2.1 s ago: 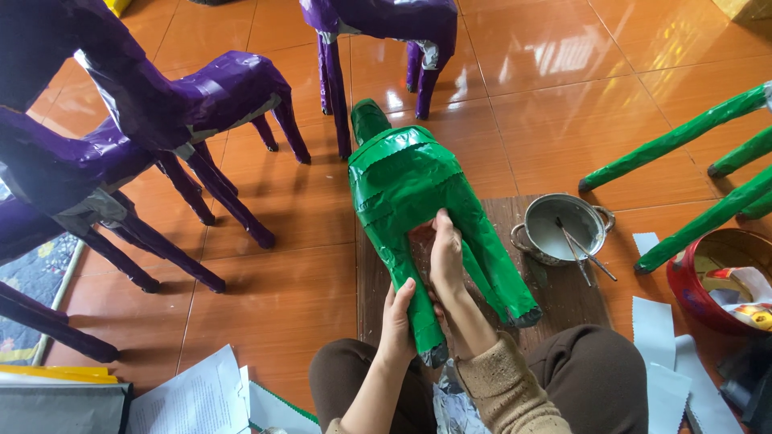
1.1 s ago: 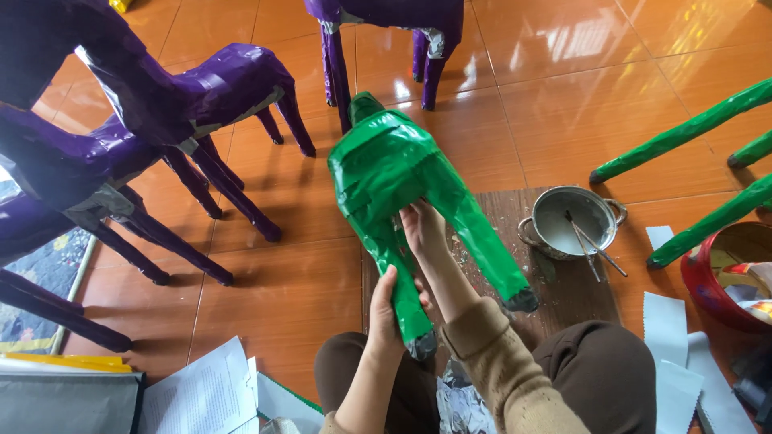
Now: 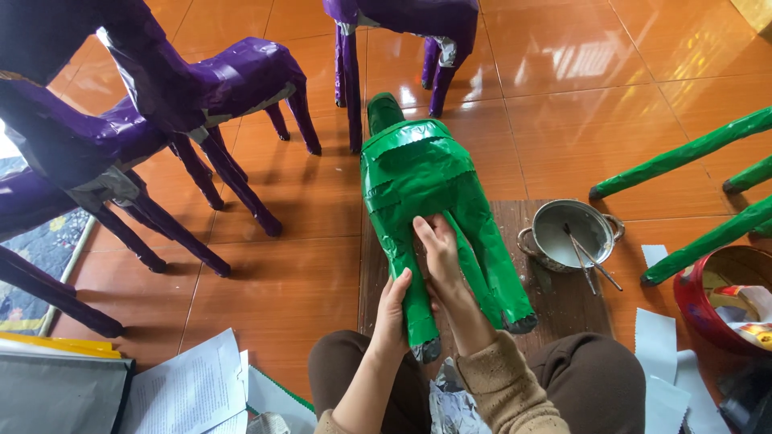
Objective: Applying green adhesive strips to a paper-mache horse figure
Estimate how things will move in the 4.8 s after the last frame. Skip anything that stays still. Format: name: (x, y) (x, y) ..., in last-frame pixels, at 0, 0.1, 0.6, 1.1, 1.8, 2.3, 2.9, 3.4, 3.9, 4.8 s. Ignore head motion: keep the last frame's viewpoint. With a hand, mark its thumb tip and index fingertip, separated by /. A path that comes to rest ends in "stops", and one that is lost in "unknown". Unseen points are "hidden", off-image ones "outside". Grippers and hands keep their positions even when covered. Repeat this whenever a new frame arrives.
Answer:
green paper-mache horse: (417, 178) (420, 176) (419, 176) (420, 176) (420, 177) (424, 176) (409, 187) (398, 202) (400, 202) (381, 225)
left hand: (410, 270)/(417, 273) (412, 269)/(419, 273) (412, 270)/(415, 276) (413, 273)/(423, 279) (408, 277)/(417, 272) (414, 295)/(398, 279) (360, 272)/(331, 257) (352, 296)/(340, 290) (356, 296)/(341, 289) (352, 308)/(344, 321)
right hand: (418, 218)/(415, 221) (415, 213)/(418, 226) (446, 209)/(418, 226) (426, 202)/(423, 194) (427, 230)/(423, 224) (430, 306)/(413, 281) (467, 355)/(472, 329) (445, 274)/(456, 269) (466, 293)/(472, 270) (491, 215)/(489, 204)

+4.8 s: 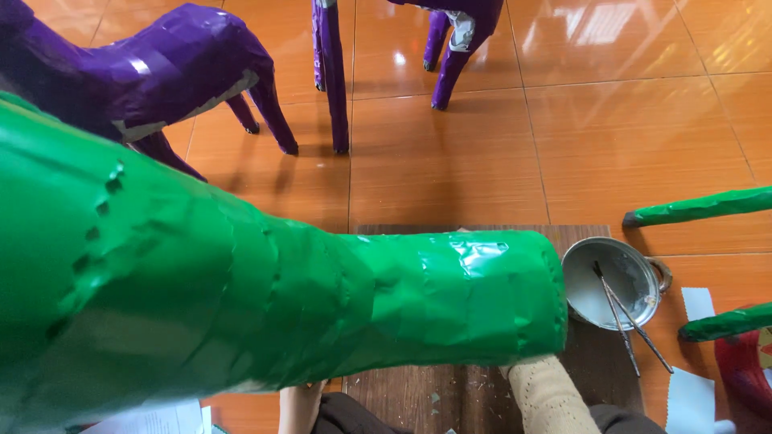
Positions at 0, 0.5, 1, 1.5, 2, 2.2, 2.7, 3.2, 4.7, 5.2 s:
green paper-mache horse: (368, 301) (393, 269) (395, 261) (387, 270) (393, 346) stops
short green paper piece with white back: outside outside outside outside outside outside outside (427, 415) (428, 431) outside
thin wooden glue brush: (618, 319) (618, 319) (618, 319) (618, 319) (618, 319) (618, 319) (618, 319) (618, 319) outside outside
left hand: (333, 370)/(323, 384) (333, 366)/(305, 359) (330, 358)/(310, 360) (333, 365)/(309, 366) outside outside outside outside outside outside
right hand: (505, 254)/(503, 238) (495, 312)/(487, 301) (450, 326)/(461, 315) (452, 339)/(468, 324) outside outside outside outside outside outside

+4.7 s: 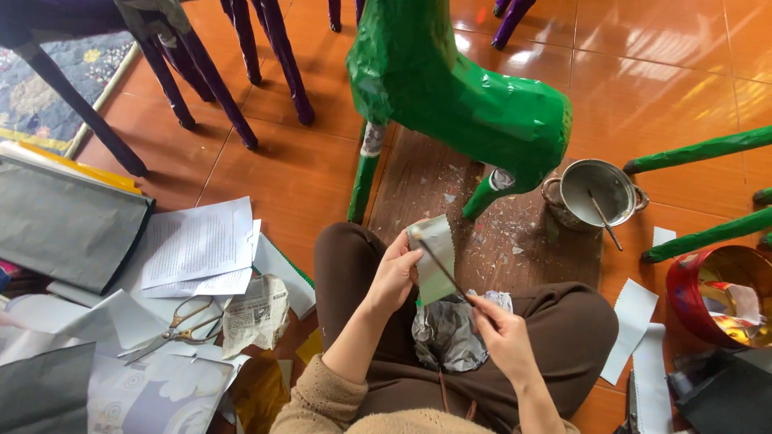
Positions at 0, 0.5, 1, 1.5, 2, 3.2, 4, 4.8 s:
short green paper piece with white back: (433, 257) (437, 261) (399, 236) (376, 218) (398, 225) (387, 164) (388, 172) (372, 169)
thin wooden glue brush: (444, 269) (482, 247) (449, 231) (444, 271) (588, 222) (596, 220) stops
left hand: (426, 249)/(429, 223) (420, 266)/(426, 231) (396, 236)/(401, 232) (368, 214)/(368, 214) (395, 216)/(400, 210) (388, 153)/(359, 129) (391, 162)/(379, 159) (367, 161)/(365, 158)
right hand: (474, 315)/(467, 296) (473, 295)/(469, 277) (466, 281)/(462, 262) (474, 311)/(463, 296) (592, 248)/(596, 240) (387, 132)/(389, 127) (377, 147)/(373, 154) (371, 156)/(388, 149)

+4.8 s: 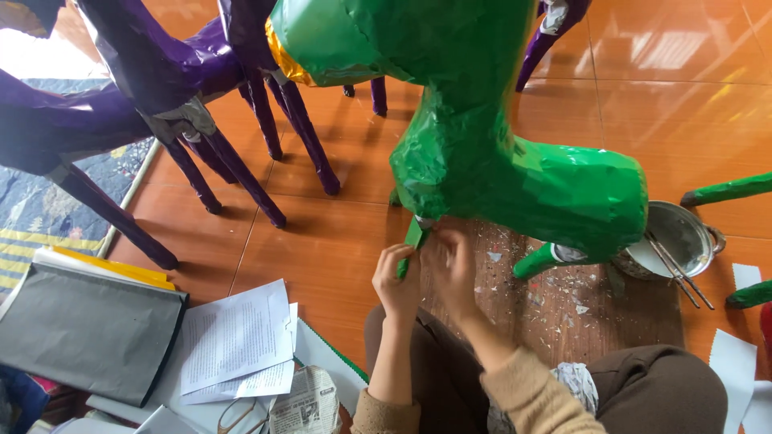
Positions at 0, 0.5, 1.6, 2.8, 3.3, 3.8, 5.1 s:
green paper-mache horse: (513, 187) (513, 187) (504, 186) (699, 16) outside (672, 136) (672, 136)
left hand: (415, 251)/(414, 249) (419, 241)/(405, 217) (428, 257)/(381, 232) (570, 86)/(556, 75) outside (629, 175)/(606, 159) (492, 336)/(496, 331)
right hand: (421, 247)/(436, 234) (431, 228)/(429, 237) (452, 231)/(440, 229) (522, 291)/(529, 296) unknown

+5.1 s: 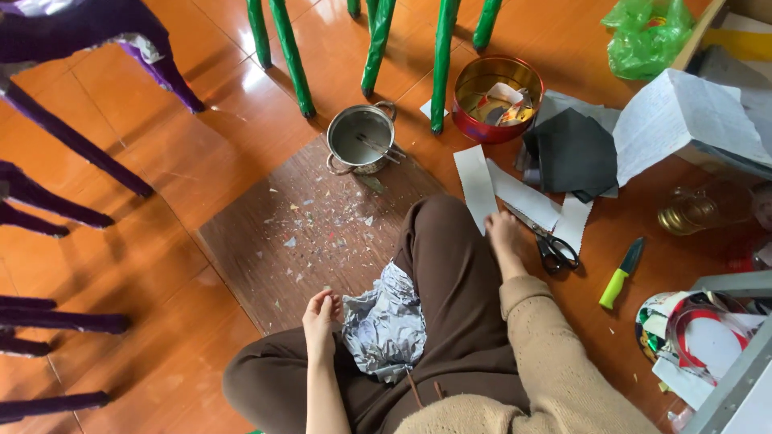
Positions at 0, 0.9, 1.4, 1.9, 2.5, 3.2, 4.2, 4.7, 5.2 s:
long green paper strip with white back: (475, 187) (356, 282) (336, 304) (337, 342) (356, 382) (336, 371) (343, 377) (343, 381) (340, 370)
left hand: (329, 297)/(330, 291) (342, 301)/(306, 284) (321, 344)/(309, 327) (295, 403)/(290, 387) (320, 423)/(326, 392) (345, 353)/(343, 349) (333, 352)/(346, 359) (341, 356)/(354, 365) (330, 348)/(342, 353)
right hand: (485, 220)/(489, 220) (359, 266)/(353, 260) (339, 284)/(333, 279) (370, 290)/(361, 283) (363, 323)/(350, 338) (316, 350)/(311, 339) (322, 350)/(319, 343) (308, 339)/(309, 334) (317, 324)/(307, 318)

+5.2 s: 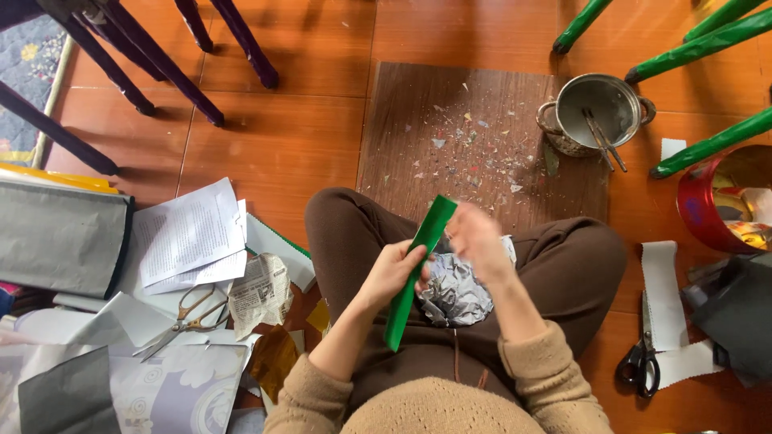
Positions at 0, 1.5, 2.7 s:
long green paper strip with white back: (417, 270) (481, 213) (468, 202)
left hand: (427, 248)/(430, 261) (420, 252)/(427, 240) (477, 185)/(476, 182)
right hand: (450, 224)/(444, 212) (435, 222)/(442, 220) (535, 275)/(532, 269)

